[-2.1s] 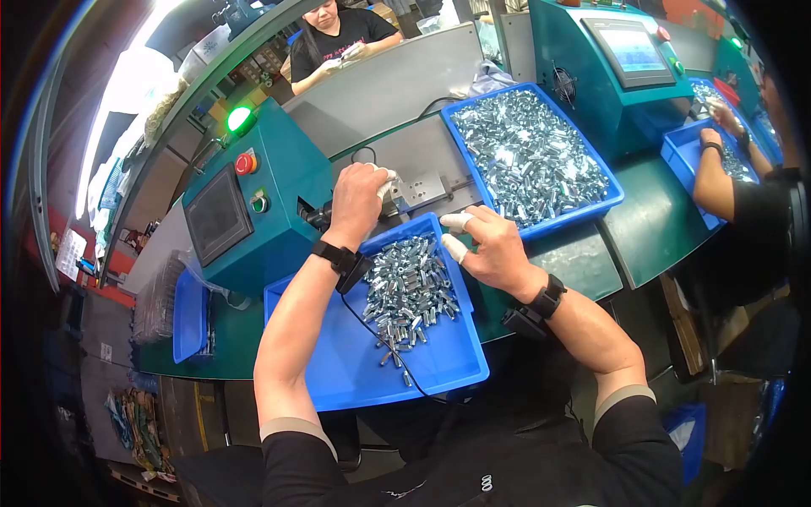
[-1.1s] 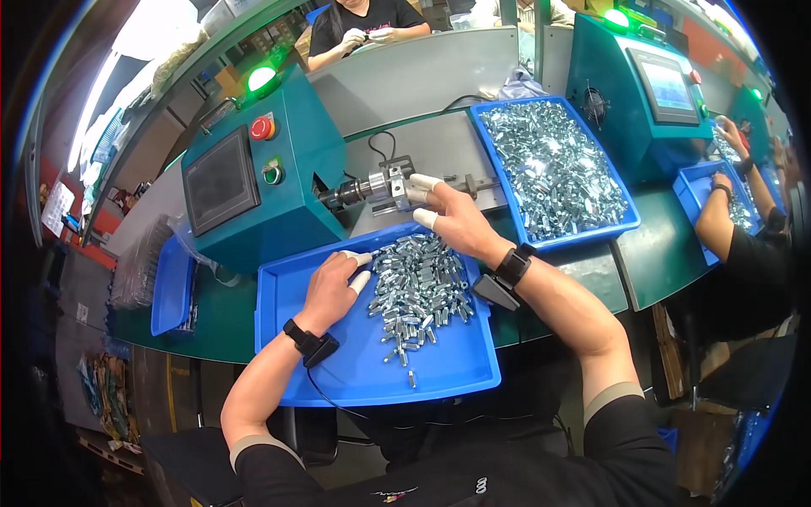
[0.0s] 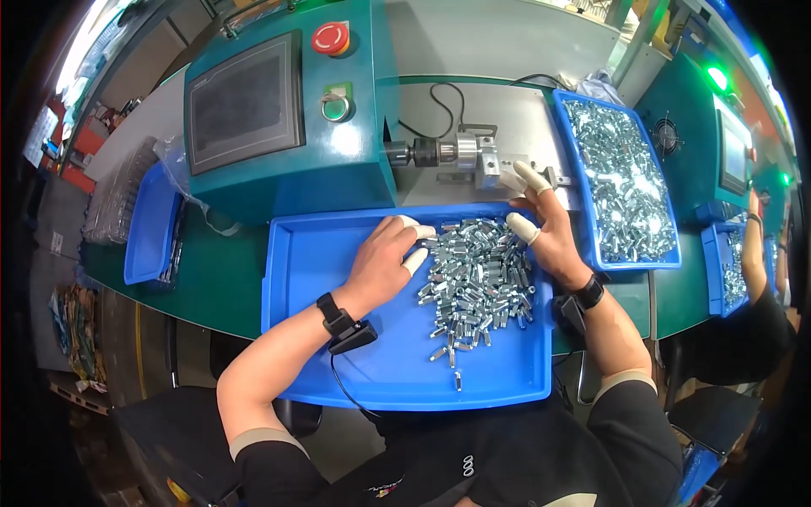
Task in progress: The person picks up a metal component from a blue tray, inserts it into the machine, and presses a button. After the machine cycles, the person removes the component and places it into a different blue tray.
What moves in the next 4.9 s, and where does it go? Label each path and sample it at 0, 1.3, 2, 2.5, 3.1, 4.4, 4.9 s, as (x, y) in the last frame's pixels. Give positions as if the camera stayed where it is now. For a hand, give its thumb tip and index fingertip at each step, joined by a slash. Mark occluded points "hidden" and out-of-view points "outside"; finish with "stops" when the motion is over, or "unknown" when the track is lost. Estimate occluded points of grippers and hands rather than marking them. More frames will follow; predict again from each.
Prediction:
sliding metal fixture block: (490, 165) (508, 168) (508, 168) (499, 166) (471, 161) stops
small silver metal component: (427, 242) (463, 210) (498, 150) hidden hidden hidden hidden
left hand: (424, 253)/(431, 233) (450, 219)/(457, 207) (483, 147)/(491, 141) (470, 181)/(485, 168) (410, 248)/(416, 232) (355, 175)/(348, 126) (351, 186)/(339, 136)
right hand: (508, 217)/(520, 163) (617, 163)/(632, 138) (576, 231)/(592, 200) (520, 198)/(528, 149) (490, 197)/(490, 148) (493, 201)/(497, 150) (489, 204)/(491, 152)

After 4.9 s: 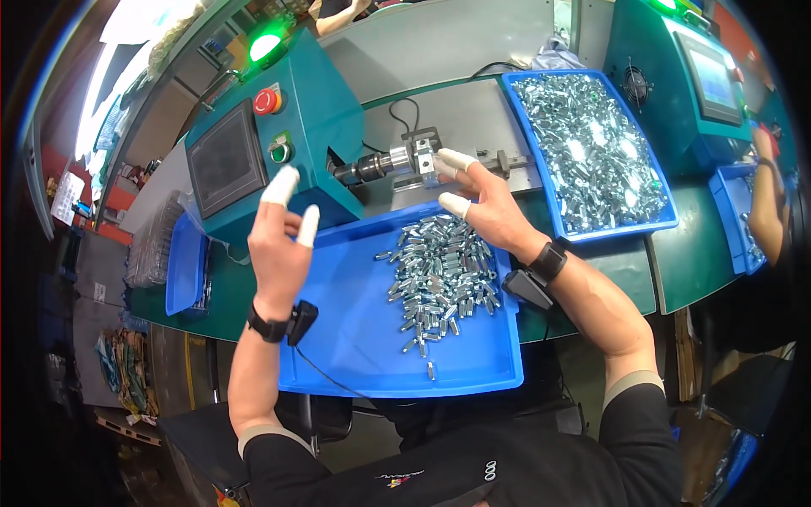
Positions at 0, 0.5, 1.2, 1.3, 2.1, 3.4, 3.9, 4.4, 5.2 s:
sliding metal fixture block: (427, 164) (425, 166) (424, 166) (425, 164) (426, 164) (424, 166) (428, 164) (453, 158) (466, 156)
left hand: (315, 209)/(294, 173) (336, 285)/(332, 264) (314, 204)/(294, 166) (314, 199)/(294, 161) (311, 205)/(296, 168) (311, 206)/(300, 169) (312, 204)/(299, 167) (316, 228)/(303, 194) (343, 367)/(330, 343)
right hand: (444, 201)/(442, 152) (441, 203)/(438, 152) (441, 203)/(439, 153) (440, 202)/(439, 151) (440, 202)/(438, 152) (439, 203)/(436, 154) (442, 199)/(439, 153) (462, 160)/(470, 133) (446, 134)/(463, 125)

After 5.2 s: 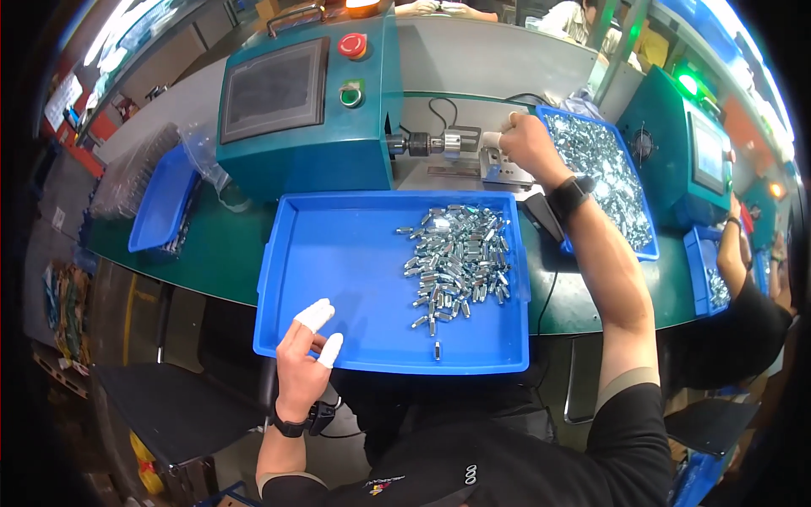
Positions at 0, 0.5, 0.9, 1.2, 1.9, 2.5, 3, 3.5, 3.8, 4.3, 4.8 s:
sliding metal fixture block: (494, 164) (497, 164) (497, 162) (492, 162) (471, 156) (466, 155) (466, 157) (479, 161) (475, 158) (467, 157) (464, 157)
left hand: (336, 338)/(330, 309) (343, 335)/(334, 309) (342, 333)/(336, 308) (340, 334)/(334, 307) (330, 289)/(328, 255) (357, 151)/(352, 108) (324, 239)/(322, 197) (261, 295)/(248, 269) (266, 299)/(252, 273) stops
right hand: (486, 138)/(499, 136) (498, 142)/(498, 139) (500, 145)/(500, 143) (494, 152)/(498, 143) (475, 187)/(484, 149) (471, 193)/(479, 151) (468, 194)/(476, 152) (486, 190)/(497, 157) (481, 194)/(490, 156) (473, 193)/(478, 157) (471, 192)/(476, 157)

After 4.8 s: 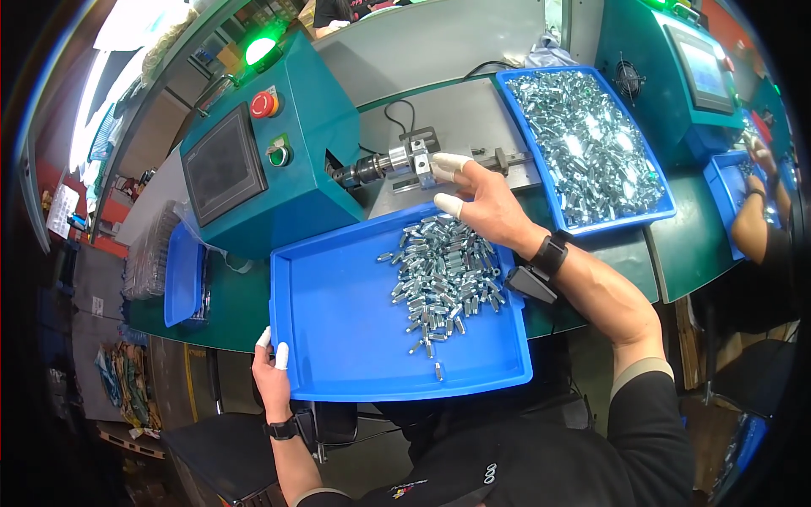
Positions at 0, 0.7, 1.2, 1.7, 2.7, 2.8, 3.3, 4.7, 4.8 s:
left hand: (283, 344)/(269, 326) (300, 247)/(280, 202) (306, 209)/(288, 165) (312, 216)/(295, 174) (298, 219)/(285, 176) (299, 210)/(288, 168) (307, 207)/(292, 168) (313, 214)/(298, 176) (313, 214)/(298, 175)
right hand: (439, 200)/(438, 158) (442, 199)/(439, 157) (439, 203)/(437, 161) (439, 201)/(436, 160) (439, 189)/(436, 151) (434, 185)/(435, 147) (425, 185)/(426, 158) unknown

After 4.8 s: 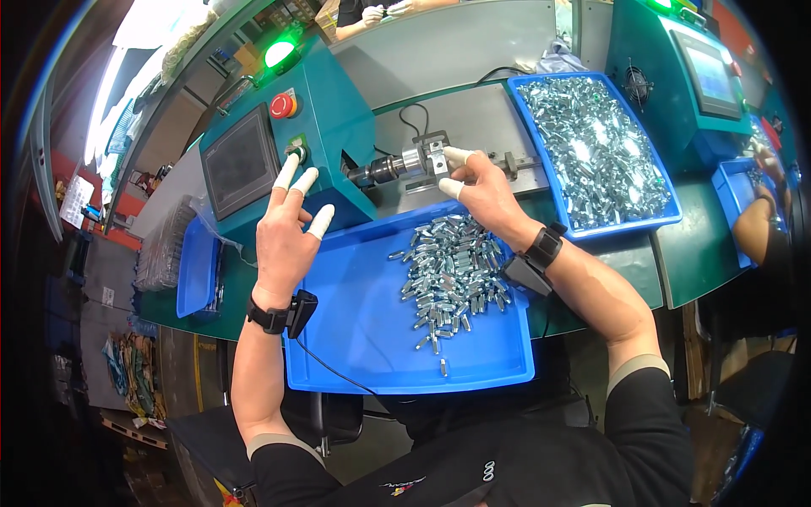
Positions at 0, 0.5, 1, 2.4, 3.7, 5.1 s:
sliding metal fixture block: (438, 162) (438, 163) (438, 163) (434, 164) (473, 158) (466, 165)
left hand: (328, 211)/(315, 174) (327, 209)/(312, 171) (331, 209)/(316, 172) (328, 211)/(316, 171) (315, 323)/(294, 289) (374, 317)/(366, 275)
right hand: (442, 184)/(445, 152) (441, 186)/(444, 153) (441, 187)/(442, 158) (439, 189)/(447, 185) (454, 144)/(470, 130) (506, 190)/(500, 179)

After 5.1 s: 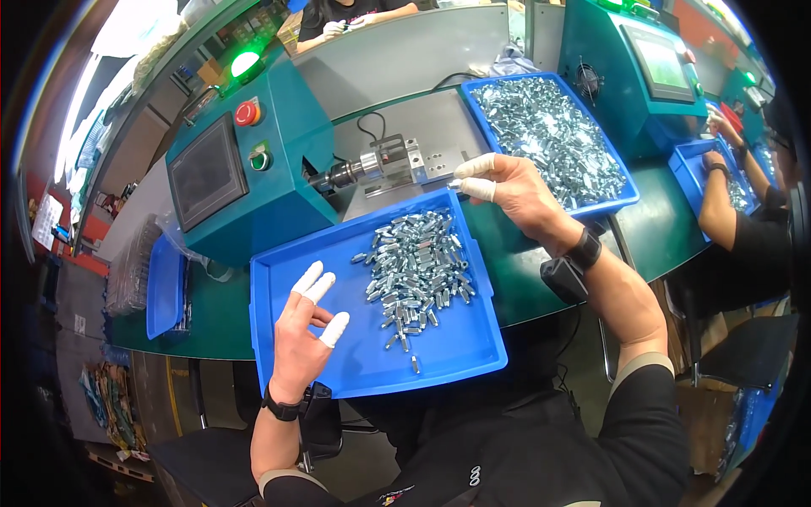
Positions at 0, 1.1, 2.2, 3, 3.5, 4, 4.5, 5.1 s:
sliding metal fixture block: (422, 166) (422, 166) (421, 163) (399, 170) (394, 171) (397, 170) (420, 166) (429, 165)
left hand: (341, 320)/(330, 278) (359, 268)/(357, 255) (362, 264)/(359, 256) stops
right hand: (462, 185)/(456, 176) (435, 151)/(435, 146) (431, 191)/(438, 156) (413, 206)/(408, 169) (408, 208)/(404, 170) (411, 205)/(405, 169) (408, 150)/(424, 113) (527, 126)/(538, 97)

